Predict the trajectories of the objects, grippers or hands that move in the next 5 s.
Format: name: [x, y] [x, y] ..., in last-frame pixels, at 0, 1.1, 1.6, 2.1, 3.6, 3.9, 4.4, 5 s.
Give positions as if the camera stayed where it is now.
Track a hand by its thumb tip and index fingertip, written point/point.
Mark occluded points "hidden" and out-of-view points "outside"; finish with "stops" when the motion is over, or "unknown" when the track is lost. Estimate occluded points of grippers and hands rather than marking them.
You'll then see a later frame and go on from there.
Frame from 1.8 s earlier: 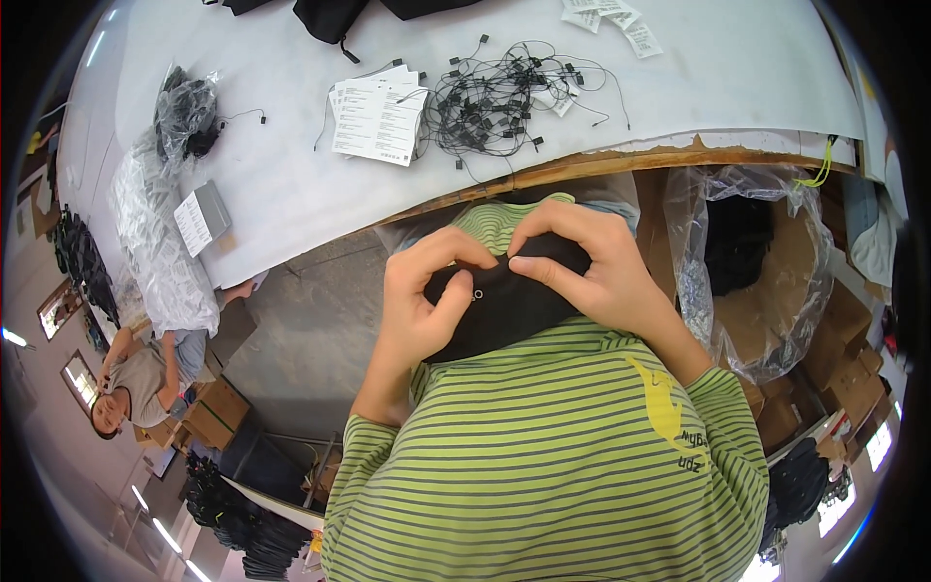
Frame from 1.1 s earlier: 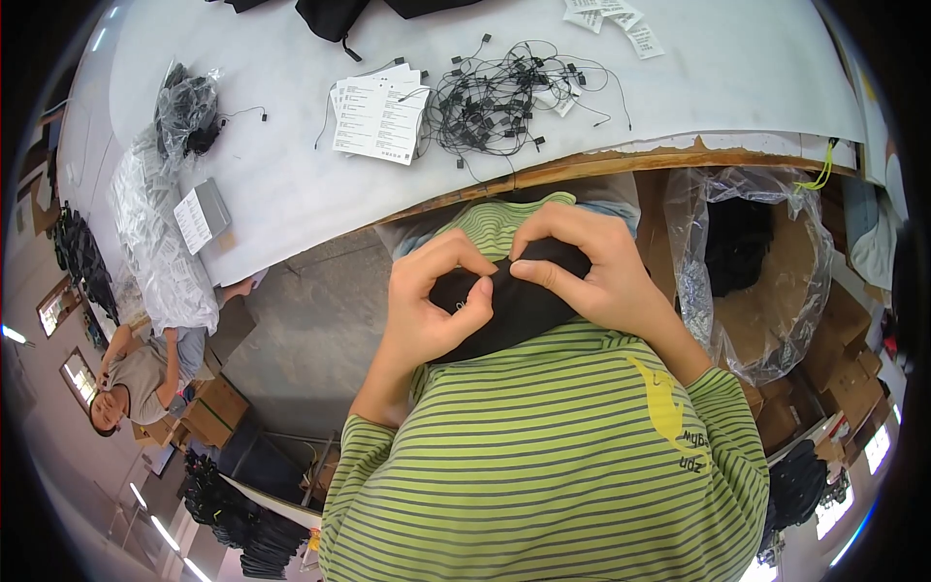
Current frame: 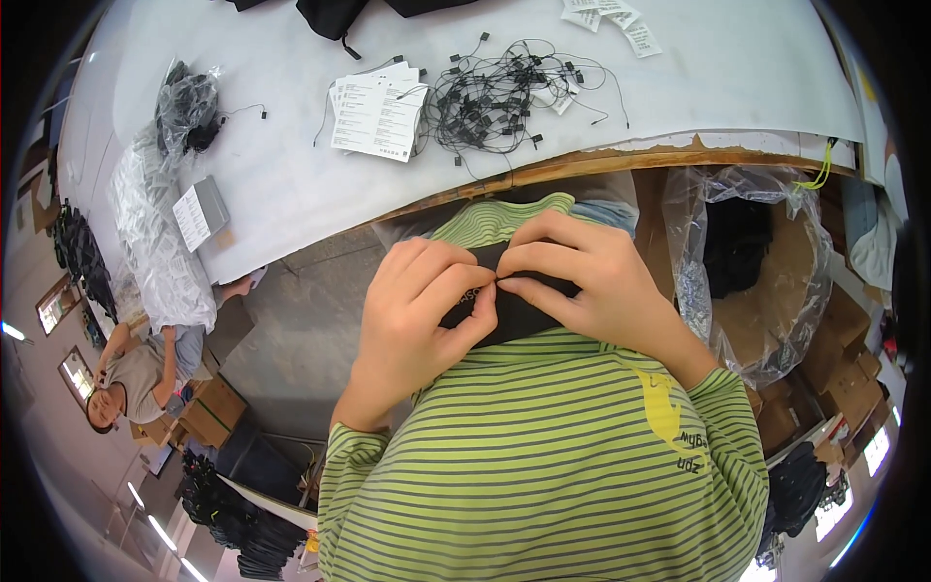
black OSMO zip pouch: [509, 303] [498, 257] [504, 236] [503, 247] [510, 251] [516, 257] [519, 261] [514, 270]
left hand: [484, 286]/[482, 273] [451, 241]/[448, 229] [496, 233]/[493, 209] [438, 211]/[425, 201] [498, 234]/[497, 214] [494, 242]/[491, 223] [496, 251]/[496, 230] [496, 254]/[492, 239]
right hand: [512, 286]/[513, 268] [531, 248]/[532, 233] [542, 225]/[543, 204] [531, 232]/[530, 211] [541, 236]/[546, 214] [536, 241]/[537, 217] [535, 249]/[541, 225] [532, 254]/[536, 232]

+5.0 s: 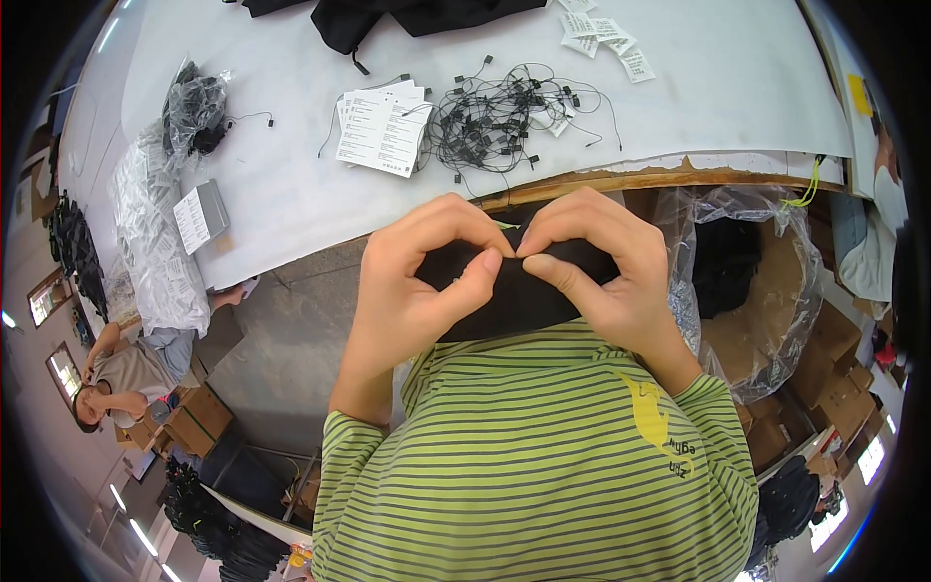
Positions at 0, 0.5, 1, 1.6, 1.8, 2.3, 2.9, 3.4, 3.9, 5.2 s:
black OSMO zip pouch: [512, 279] [508, 273] [498, 243] [518, 250] [511, 251] [523, 254] [545, 257] [512, 198] [506, 186] [480, 113]
left hand: [495, 263]/[492, 249] [481, 236]/[485, 244] [445, 226]/[425, 191] [481, 205]/[474, 179] [409, 167]/[396, 173] [468, 190]/[463, 189] [498, 247]/[535, 228] [442, 190]/[432, 146] [420, 167]/[436, 147] [373, 146]/[407, 119]
right hand: [529, 264]/[534, 243] [528, 260]/[534, 240] [568, 207]/[579, 170] [555, 209]/[567, 188] [560, 211]/[571, 190] [571, 206]/[586, 190] [585, 207]/[597, 189] [589, 177]/[593, 142] [599, 153]/[581, 135] [569, 156]/[543, 118]

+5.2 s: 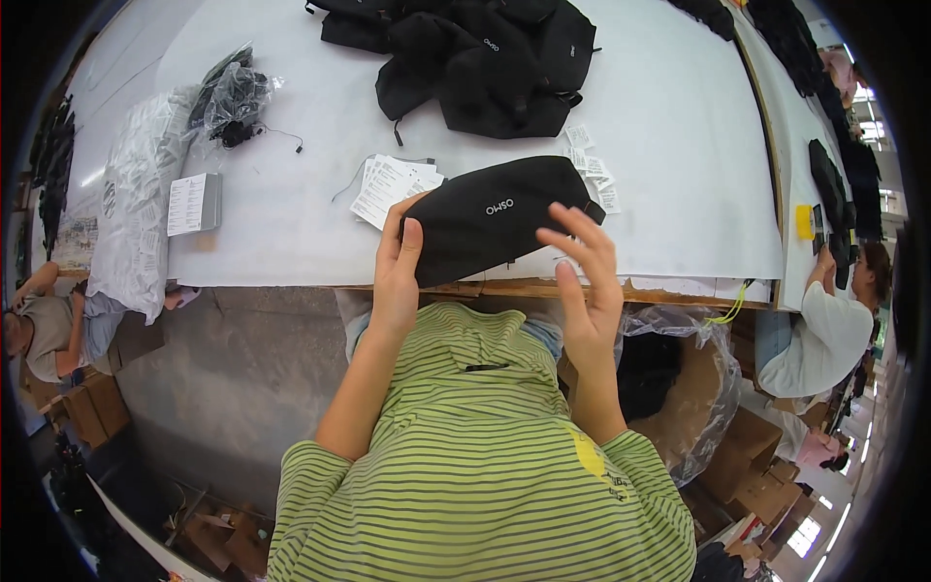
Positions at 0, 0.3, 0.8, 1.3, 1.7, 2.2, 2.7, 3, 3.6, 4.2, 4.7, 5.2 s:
black OSMO zip pouch: [495, 215] [521, 265] [517, 304] [540, 277] [515, 296] [496, 279] [499, 305] [511, 314] [648, 133] [658, 141] stops
black and white hang tag: hidden hidden hidden hidden hidden hidden hidden hidden hidden [397, 199] [399, 196] [422, 216]
black tag string: hidden hidden hidden hidden hidden hidden hidden hidden hidden hidden [571, 242] [605, 169]
left hand: [408, 213]/[434, 200] [440, 235]/[462, 217] [528, 282]/[527, 269] [452, 234]/[456, 213] [471, 274]/[484, 267] [472, 305]/[478, 281] [456, 293]/[471, 287] [456, 276]/[479, 271] [428, 285]/[454, 283] [350, 213]/[342, 192] [398, 197]/[365, 160] [417, 198]/[394, 186]
right hand: [556, 265]/[545, 234] [579, 242]/[583, 220] [546, 276]/[558, 272] [596, 262]/[599, 256] [585, 261]/[568, 261] [560, 259]/[550, 232] [553, 268]/[551, 250] [554, 311]/[541, 276] [638, 172]/[656, 137] [582, 243]/[591, 231] [581, 250]/[586, 244] [611, 160]/[610, 164]

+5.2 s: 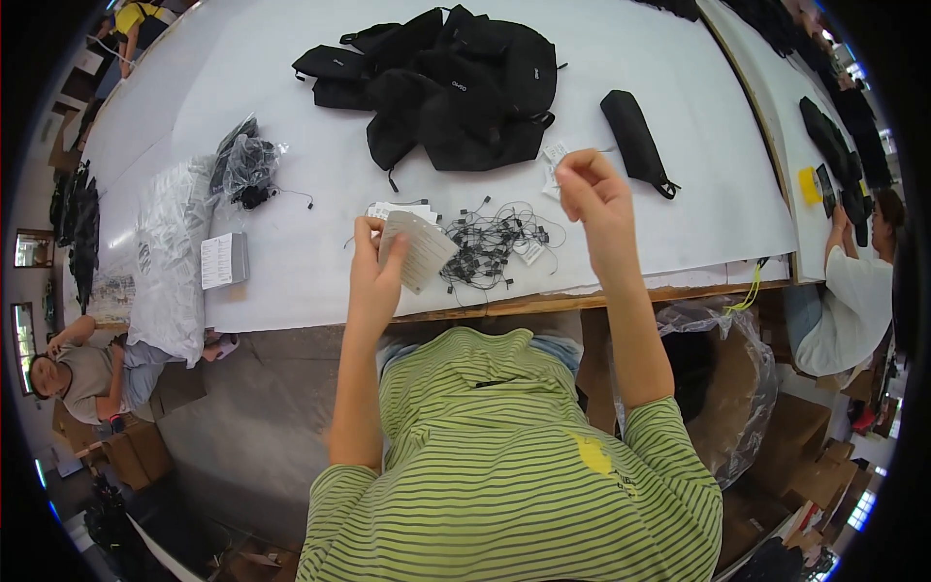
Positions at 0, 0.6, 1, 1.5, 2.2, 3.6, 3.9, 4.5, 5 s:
black OSMO zip pouch: hidden hidden hidden hidden [469, 121] [495, 193] stops
black and white hang tag: [416, 250] [456, 294] [456, 312] [483, 332] [535, 290] [533, 260] [535, 266] [511, 291] [514, 318]
black tag string: [561, 178] [502, 271] [499, 281] [498, 290] [559, 290] [510, 252] [519, 262] [519, 274] [503, 289]
left hand: [410, 236]/[389, 228] [474, 289]/[466, 277] [477, 300]/[475, 287] [487, 298]/[488, 291] [499, 156]/[483, 148] [477, 250]/[479, 250] [508, 270]/[508, 260] [511, 280]/[506, 278] [501, 298]/[490, 288]
right hand: [565, 168]/[566, 172] [502, 280]/[509, 267] [506, 285]/[510, 269] [507, 303]/[506, 288] [549, 290]/[547, 292] [557, 257]/[568, 250] [549, 254]/[555, 252] [523, 270]/[529, 274] [505, 298]/[521, 306]

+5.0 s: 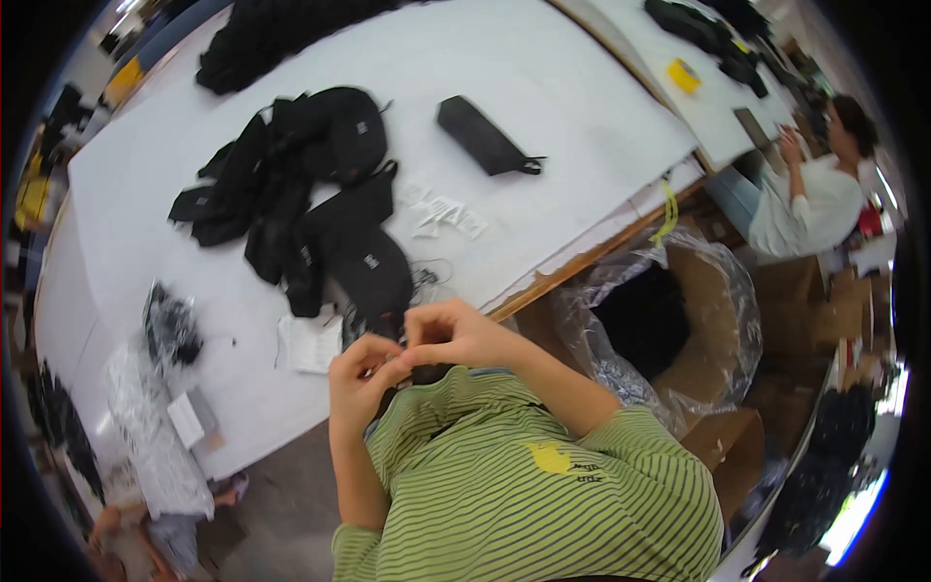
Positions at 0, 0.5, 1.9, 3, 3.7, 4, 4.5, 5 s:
black OSMO zip pouch: [367, 266] [381, 253] [357, 323] [342, 357] [406, 376] [443, 382] [462, 357] [405, 285]
black and white hang tag: [425, 371] [449, 372] hidden [498, 243] [396, 326] hidden hidden hidden
black tag string: [403, 351] hidden hidden [447, 291] hidden hidden hidden hidden
left hand: [407, 359]/[394, 354] [448, 375]/[440, 368] [359, 369]/[352, 357] [355, 394]/[339, 385] [407, 413]/[395, 399] [431, 396]/[428, 379] [418, 214]/[408, 208] [370, 307]/[331, 262]
right hand: [404, 360]/[425, 358] [398, 296]/[391, 275] [428, 326]/[408, 263] [498, 247]/[495, 252] [414, 321]/[437, 321] [451, 389]/[457, 369] [500, 379]/[504, 362] [455, 328]/[456, 311]

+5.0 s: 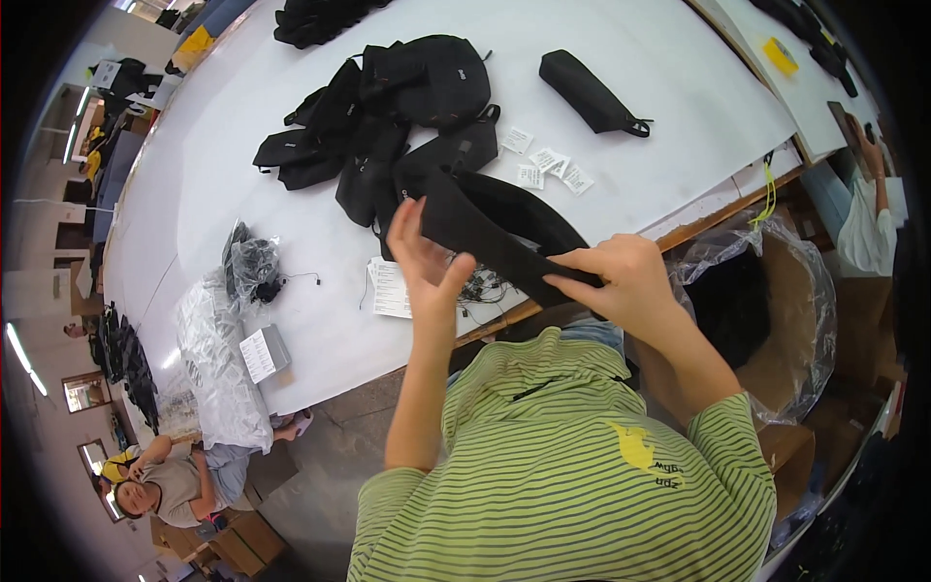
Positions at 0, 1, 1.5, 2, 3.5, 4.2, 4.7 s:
black OSMO zip pouch: [509, 233] [504, 274] [439, 256] [487, 268] [579, 91] stops
left hand: [471, 252]/[432, 204] [522, 293]/[507, 261] [434, 256]/[442, 238] [426, 282]/[417, 253] [395, 299]/[367, 285] [411, 296]/[371, 281] [397, 302]/[382, 308]
right hand: [557, 284]/[561, 266] [542, 212]/[549, 201] [516, 328]/[517, 313] [548, 297]/[513, 263] [612, 91]/[624, 83] [597, 84]/[614, 78] [549, 218]/[543, 210]

